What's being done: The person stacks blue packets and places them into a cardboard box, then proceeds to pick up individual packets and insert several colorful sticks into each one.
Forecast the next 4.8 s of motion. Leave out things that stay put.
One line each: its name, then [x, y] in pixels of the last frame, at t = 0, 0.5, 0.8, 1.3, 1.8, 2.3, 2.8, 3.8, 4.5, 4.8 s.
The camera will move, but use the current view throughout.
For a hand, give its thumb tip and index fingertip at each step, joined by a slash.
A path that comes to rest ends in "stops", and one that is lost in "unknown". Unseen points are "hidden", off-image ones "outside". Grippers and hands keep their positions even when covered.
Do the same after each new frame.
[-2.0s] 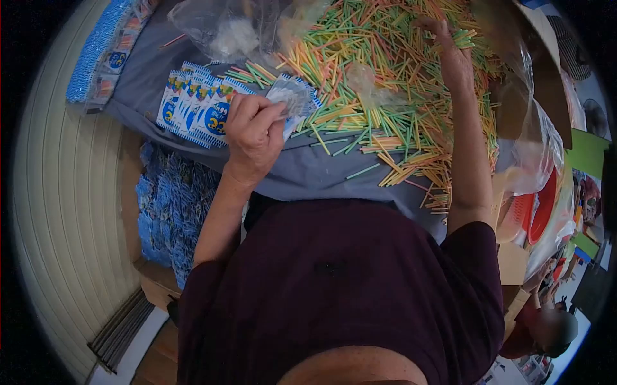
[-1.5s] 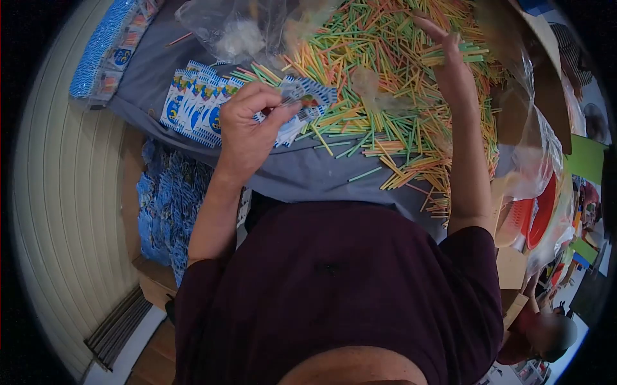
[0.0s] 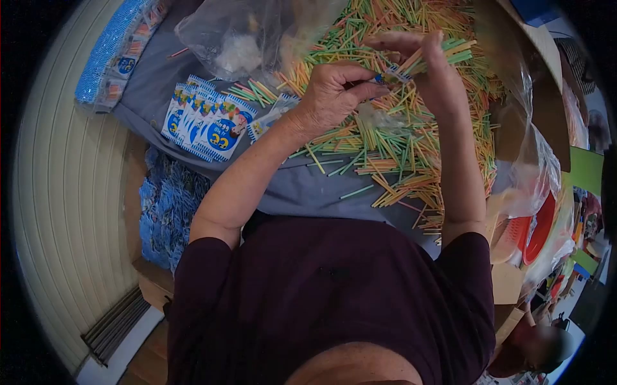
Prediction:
blue and white packet: [378, 79] [379, 87] [376, 87] [378, 66] [355, 89] [252, 130] [214, 137] stops
bunch of colorful sticks: [436, 59] [459, 69] [448, 79] hidden hidden hidden hidden hidden hidden hidden
left hand: [381, 95]/[382, 87] [373, 100]/[363, 90] [377, 100]/[368, 88] [380, 70]/[381, 67] [361, 84]/[367, 71] [246, 132]/[252, 122] [273, 140]/[271, 120] [290, 135]/[291, 129] stops
right hand: [424, 34]/[373, 41] [487, 51]/[415, 20] [459, 56]/[389, 43] [429, 16]/outside [381, 86]/[372, 69] [335, 127]/[322, 110] [464, 96]/[443, 67] [438, 90]/[446, 67] [448, 73]/[456, 56] [467, 64]/[465, 52]

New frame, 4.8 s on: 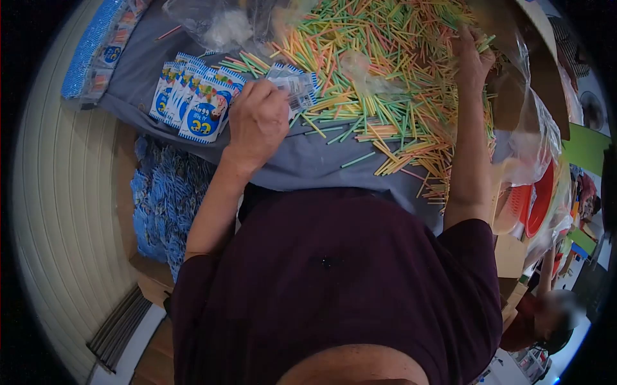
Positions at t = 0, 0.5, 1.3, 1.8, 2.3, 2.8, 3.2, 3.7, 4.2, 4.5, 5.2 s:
blue and white packet: [292, 90] [289, 95] [288, 96] [291, 95] [290, 95] [334, 90] [349, 95] [347, 92] [344, 71] [350, 58] [366, 36]
bunch of colorful sticks: [479, 43] [464, 49] hidden hidden hidden [473, 46] [469, 46] [465, 48] [456, 34] [442, 38] [395, 24]
left hand: [283, 101]/[285, 95] [281, 106]/[280, 97] [282, 104]/[280, 95] [283, 102]/[280, 95] [281, 103]/[276, 95] [317, 103]/[314, 93] [332, 104]/[330, 95] [331, 106]/[328, 97] [329, 83]/[325, 76] [340, 74]/[335, 66] [355, 43]/[359, 31]
right hand: [462, 34]/[459, 24] [445, 34]/[433, 33] [413, 52]/[418, 40] [424, 43]/[429, 21] [421, 41]/[411, 22] [461, 40]/[460, 37] [437, 69]/[435, 57] [459, 44]/[451, 36] [458, 25]/[449, 26] [471, 16]/outside outside

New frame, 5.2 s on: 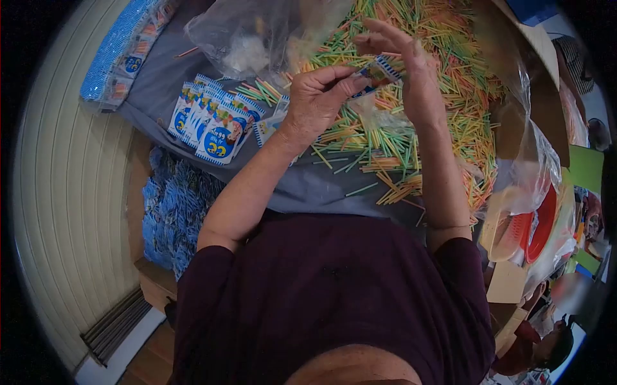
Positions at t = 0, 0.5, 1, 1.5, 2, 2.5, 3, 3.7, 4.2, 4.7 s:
blue and white packet: [371, 76] [361, 72] [233, 131] stops
blue and white packet: hidden hidden [309, 132] [309, 132] [298, 125] [294, 122] [297, 127] [302, 137] [309, 133] [407, 98]
bunch of colorful sticks: hidden hidden hidden hidden hidden hidden hidden [453, 61] [454, 72] [450, 83]
left hand: [361, 82]/[366, 69] [338, 64]/[354, 63] [236, 136]/[232, 117] [297, 149]/[298, 131] [302, 146]/[303, 133] [298, 137]/[297, 133] [294, 142]/[297, 134] [289, 143]/[290, 136] [291, 141]/[291, 135] [392, 105]/[391, 96]
right hand: [412, 39]/[358, 28] [390, 62]/[386, 15] [330, 138]/[315, 100] [425, 120]/[426, 97] [425, 115]/[422, 98] [448, 103]/[439, 85] [384, 97]/[387, 79] [432, 49]/[424, 44] [435, 61]/[411, 46] [439, 49]/[391, 53]

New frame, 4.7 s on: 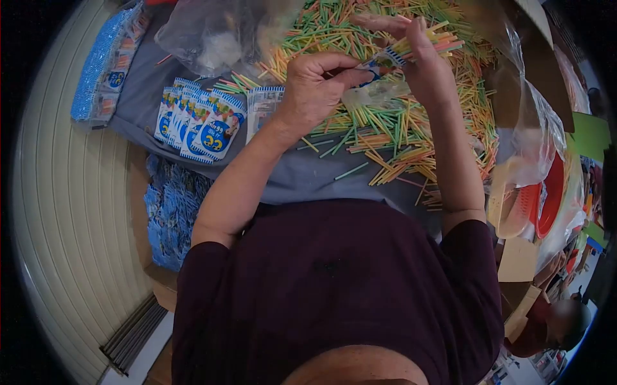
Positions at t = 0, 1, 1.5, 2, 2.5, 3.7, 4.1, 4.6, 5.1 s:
blue and white packet: [376, 65] [370, 46] [343, 51] [206, 122] stops
blue and white packet: [264, 111] [264, 111] [264, 111] [264, 111] [264, 111] [276, 111] [272, 111] [301, 99] [367, 60]
bunch of colorful sticks: [426, 44] [420, 37] [381, 46] hidden hidden hidden hidden hidden hidden
bunch of colorful sticks: hidden hidden hidden hidden hidden [402, 33] [396, 35] [429, 45] [445, 40]
left hand: [367, 77]/[365, 69] [381, 69]/[382, 51] [360, 67]/[360, 48] [221, 132]/[216, 119] [284, 131]/[278, 117] [275, 133]/[277, 127] [272, 137]/[274, 131] [293, 112]/[290, 104] [351, 81]/[349, 70]
right hand: [405, 9]/[358, 23] [423, 6]/[356, 11] [396, 37]/outside [409, 58]/[410, 34] [354, 48]/[368, 37] [380, 40]/[378, 30] [368, 37]/[365, 31] [451, 23]/[395, 26] [472, 20]/[401, 20]

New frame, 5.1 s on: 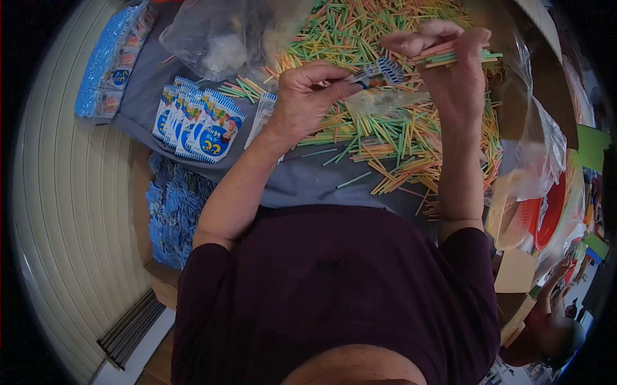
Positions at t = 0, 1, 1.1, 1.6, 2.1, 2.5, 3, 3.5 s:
blue and white packet: [374, 73] [300, 121] [246, 133] [216, 137] stops
left hand: [357, 91]/[356, 80] [312, 126]/[313, 109] [259, 143]/[258, 128] [269, 137]/[263, 117] [284, 137]/[286, 129] [280, 133]/[282, 127] [277, 138]/[280, 127] [277, 138]/[280, 128]
right hand: [484, 35]/[410, 32] [313, 134]/[292, 85] [335, 111]/[335, 59] [348, 68]/[376, 56] [380, 54]/[384, 42] [393, 87]/[395, 47] [400, 74]/[391, 51] [383, 44]/[391, 40]

